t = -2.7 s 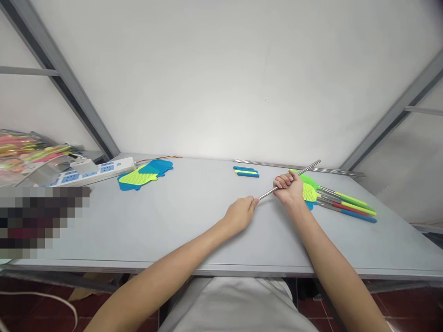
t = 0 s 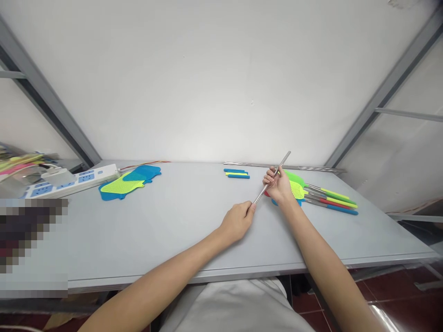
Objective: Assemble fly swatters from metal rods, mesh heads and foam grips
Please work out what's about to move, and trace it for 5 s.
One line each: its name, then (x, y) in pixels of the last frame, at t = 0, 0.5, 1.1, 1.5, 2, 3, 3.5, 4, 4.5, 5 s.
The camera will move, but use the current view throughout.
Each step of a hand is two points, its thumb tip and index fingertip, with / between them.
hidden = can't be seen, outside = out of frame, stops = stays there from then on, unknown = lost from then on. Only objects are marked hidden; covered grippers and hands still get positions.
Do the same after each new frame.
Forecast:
telescopic metal rod: (268, 184) (272, 194) (274, 201) (260, 215) (258, 230) (255, 228) (255, 232) (259, 224) (259, 227) (256, 232)
left hand: (255, 206)/(252, 218) (257, 209)/(256, 217) (272, 224)/(277, 215) (280, 244)/(284, 242) (288, 273)/(264, 259) (278, 245)/(264, 248) (276, 238)/(264, 242) (283, 257)/(266, 257) (281, 256)/(264, 257) (280, 260)/(263, 258)
right hand: (280, 164)/(275, 169) (294, 170)/(297, 170) (283, 174)/(287, 174) (263, 175)/(267, 175) (251, 181)/(253, 180) (245, 186)/(247, 185) (242, 186)/(242, 184) (256, 177)/(256, 178) (258, 178)/(262, 185) (252, 182)/(257, 188)

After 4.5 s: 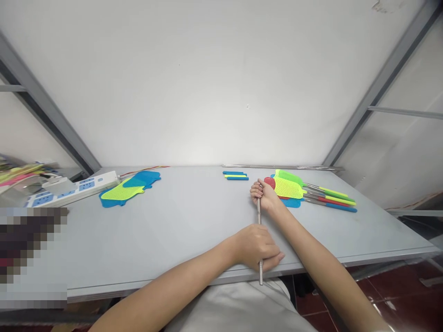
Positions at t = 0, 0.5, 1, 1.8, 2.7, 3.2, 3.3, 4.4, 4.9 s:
left hand: (282, 256)/(265, 257) (281, 260)/(264, 259) (279, 250)/(265, 252) (276, 248)/(263, 252) (273, 243)/(259, 247) (270, 238)/(258, 244) (271, 238)/(259, 244) (284, 268)/(264, 266) (283, 270)/(265, 265)
right hand: (257, 179)/(261, 185) (252, 183)/(256, 189) (251, 184)/(255, 190) (251, 186)/(255, 192) (250, 188)/(254, 193) (249, 189)/(254, 194) (249, 189)/(254, 194) (254, 182)/(259, 188) (251, 183)/(255, 189)

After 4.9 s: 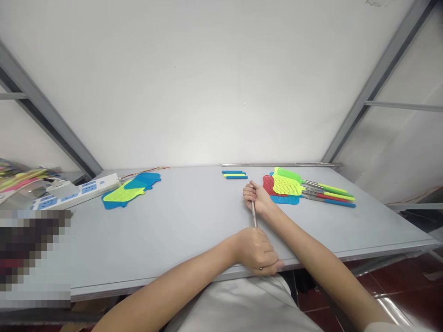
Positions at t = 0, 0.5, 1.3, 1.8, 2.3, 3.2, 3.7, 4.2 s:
telescopic metal rod: (255, 221) (253, 222) (253, 222) (254, 219) (256, 219) (262, 212) (261, 215) (259, 218)
left hand: (282, 266)/(264, 262) (280, 259)/(263, 258) (280, 259)/(262, 257) (283, 262)/(264, 259) (287, 262)/(266, 256) (291, 263)/(269, 253) (296, 275)/(275, 260) (292, 280)/(269, 263)
right hand: (250, 181)/(254, 188) (246, 185)/(251, 190) (246, 183)/(250, 189) (250, 178)/(252, 187) (251, 175)/(254, 184) (263, 167)/(268, 175) (256, 169)/(259, 180) (256, 171)/(260, 183)

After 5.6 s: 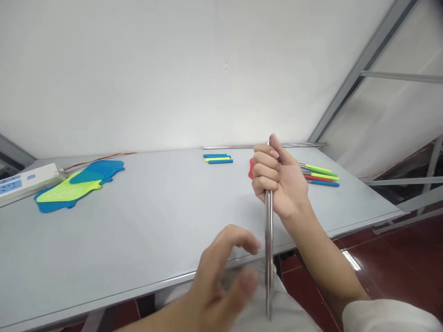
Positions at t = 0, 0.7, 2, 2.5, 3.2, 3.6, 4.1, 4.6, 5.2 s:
telescopic metal rod: (269, 226) (276, 229) (263, 228) (262, 226) (257, 208) (253, 207) (249, 205) (249, 200) (259, 194)
left hand: (259, 272)/(264, 255) (268, 258)/(284, 312) (252, 248)/(257, 242) (248, 245)/(255, 246) (242, 233)/(244, 237) (242, 227)/(241, 235) (239, 225)/(239, 233) (239, 219)/(238, 225) (243, 220)/(245, 231)
right hand: (274, 138)/(278, 159) (313, 132)/(308, 166) (276, 139)/(278, 164) (277, 139)/(279, 163) (299, 134)/(280, 165) (291, 138)/(272, 169) (277, 146)/(263, 175) (284, 146)/(268, 175) (316, 129)/(291, 158)

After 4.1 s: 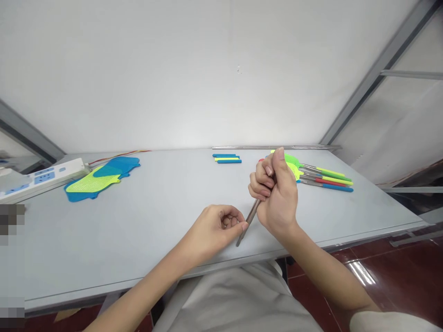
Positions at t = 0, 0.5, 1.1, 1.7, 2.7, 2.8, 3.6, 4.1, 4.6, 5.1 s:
telescopic metal rod: (256, 205) (256, 200) (267, 194) (255, 205) (266, 197) (264, 197) (255, 195) (229, 169) (216, 162) (218, 164)
left hand: (246, 224)/(245, 231) (246, 218)/(245, 224) (250, 219)/(252, 230) (243, 229)/(238, 256) (245, 222)/(238, 250) (245, 222)/(238, 250) (234, 211)/(234, 232) (198, 180)/(204, 191) (180, 166)/(183, 168) (182, 167)/(183, 163)
right hand: (287, 147)/(272, 176) (294, 147)/(276, 175) (328, 131)/(301, 160) (295, 149)/(280, 175) (317, 143)/(303, 165) (309, 148)/(296, 168) (307, 152)/(287, 171) (280, 145)/(261, 155) (250, 152)/(244, 168) (241, 161)/(237, 169)

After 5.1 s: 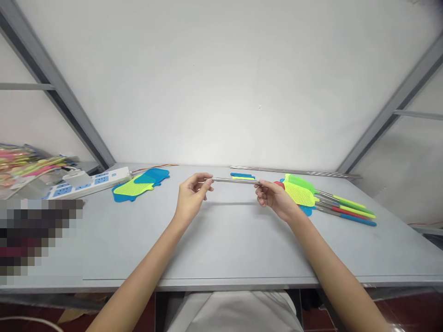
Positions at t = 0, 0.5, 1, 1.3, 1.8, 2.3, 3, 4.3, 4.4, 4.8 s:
telescopic metal rod: (242, 182) (244, 182) (252, 181) stops
blue mesh swatter head: (152, 175) (152, 175) (152, 175) (152, 175) (152, 175) (152, 175) (155, 174) (159, 176) (159, 175) (176, 154)
yellow-green mesh swatter head: (134, 188) (134, 188) (134, 188) (134, 188) (134, 188) (134, 188) (135, 187) (144, 188) (144, 186) (149, 183)
blue mesh swatter head: (124, 196) (124, 196) (124, 196) (124, 196) (124, 196) (124, 196) (126, 196) (132, 194) stops
left hand: (213, 181)/(213, 178) (201, 180)/(200, 174) (176, 181)/(177, 180) (162, 181)/(160, 181) (164, 176)/(168, 173) (161, 175)/(165, 170) (169, 173)/(166, 173) (176, 175)/(174, 175) (173, 173)/(174, 172) (193, 167)/(187, 156)

